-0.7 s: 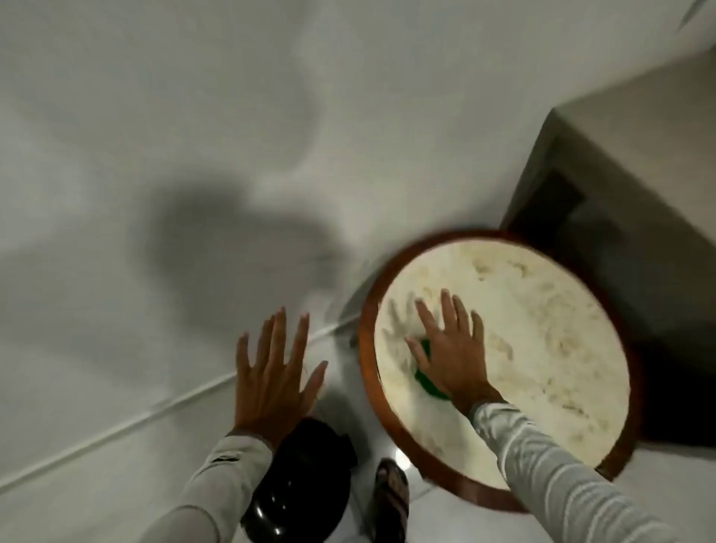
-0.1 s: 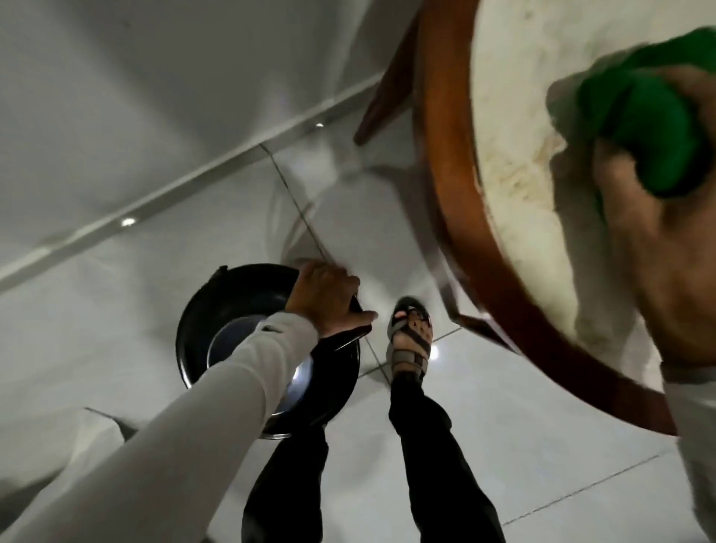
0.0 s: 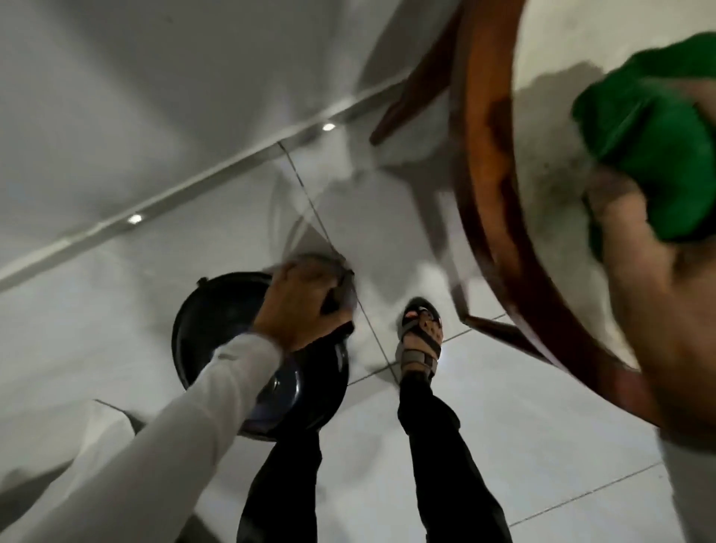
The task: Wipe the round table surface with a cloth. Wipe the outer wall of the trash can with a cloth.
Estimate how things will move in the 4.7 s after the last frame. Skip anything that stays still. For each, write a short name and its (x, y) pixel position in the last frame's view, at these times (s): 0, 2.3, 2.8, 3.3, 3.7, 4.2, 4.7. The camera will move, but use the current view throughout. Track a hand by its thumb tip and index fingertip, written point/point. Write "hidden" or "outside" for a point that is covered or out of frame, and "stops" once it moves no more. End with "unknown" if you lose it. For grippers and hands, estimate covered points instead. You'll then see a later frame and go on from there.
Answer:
green cloth: (651, 140) hidden hidden (248, 290) (292, 288) (307, 327) (320, 344)
dark gray trash can with black lid: (262, 354) hidden hidden (203, 346) (203, 357) (238, 379) (269, 392)

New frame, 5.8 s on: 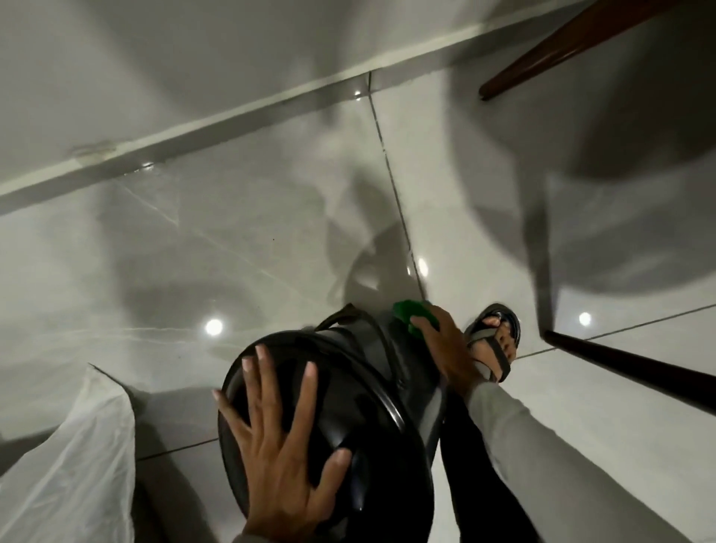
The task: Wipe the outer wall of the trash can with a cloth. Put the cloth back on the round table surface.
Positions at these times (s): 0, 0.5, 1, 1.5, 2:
green cloth: (414, 316) (413, 319) (428, 431) (424, 447) (504, 327)
dark gray trash can with black lid: (336, 420) (345, 430) (342, 425) (350, 439) (343, 383)
left hand: (342, 430)/(303, 353) (334, 439)/(306, 358) (303, 411)/(271, 354) (340, 413)/(322, 312) (295, 281)/(257, 301)
right hand: (409, 318)/(411, 302) (421, 317)/(413, 306) (422, 468)/(415, 426) (420, 495)/(394, 464) (521, 334)/(509, 294)

